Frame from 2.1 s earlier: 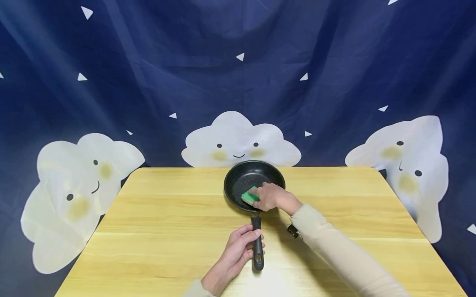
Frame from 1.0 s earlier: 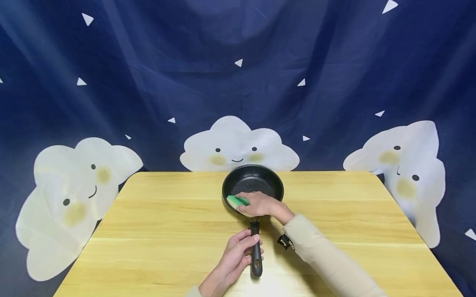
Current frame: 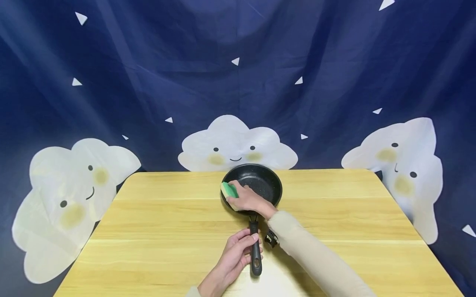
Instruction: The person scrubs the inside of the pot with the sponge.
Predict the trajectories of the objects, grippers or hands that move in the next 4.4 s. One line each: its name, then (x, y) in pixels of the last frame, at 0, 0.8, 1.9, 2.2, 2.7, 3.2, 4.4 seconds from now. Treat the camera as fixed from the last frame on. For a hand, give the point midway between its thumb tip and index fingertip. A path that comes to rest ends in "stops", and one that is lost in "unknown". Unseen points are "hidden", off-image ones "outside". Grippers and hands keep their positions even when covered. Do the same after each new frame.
green and yellow sponge: (230, 191) (231, 186) (242, 180) (247, 179) (252, 180) (255, 185) (247, 196)
right hand: (226, 191) (228, 185) (240, 184) (245, 183) (250, 183) (253, 189) (247, 198)

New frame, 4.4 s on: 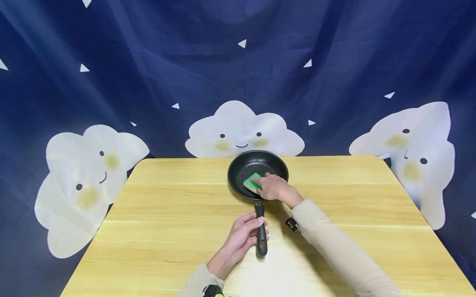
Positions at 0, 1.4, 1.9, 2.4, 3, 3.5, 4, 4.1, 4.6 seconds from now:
green and yellow sponge: (254, 183) (242, 183) (239, 180) (238, 177) (238, 172) (240, 167) (248, 166) (249, 165) (255, 166)
right hand: (253, 185) (238, 182) (235, 177) (234, 174) (235, 169) (239, 165) (245, 168) (247, 168) (254, 170)

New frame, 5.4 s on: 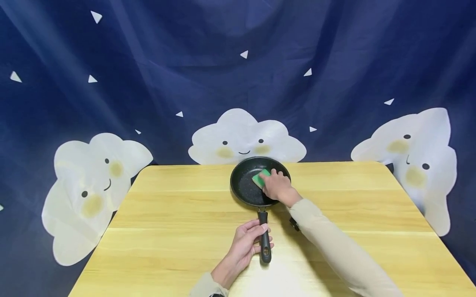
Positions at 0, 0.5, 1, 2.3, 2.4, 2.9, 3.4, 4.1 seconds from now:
green and yellow sponge: (263, 179) (260, 185) (257, 189) (259, 199) (260, 200) (271, 202) (288, 200) (311, 200)
right hand: (259, 182) (257, 189) (255, 191) (258, 201) (260, 202) (269, 205) (286, 201) (308, 200)

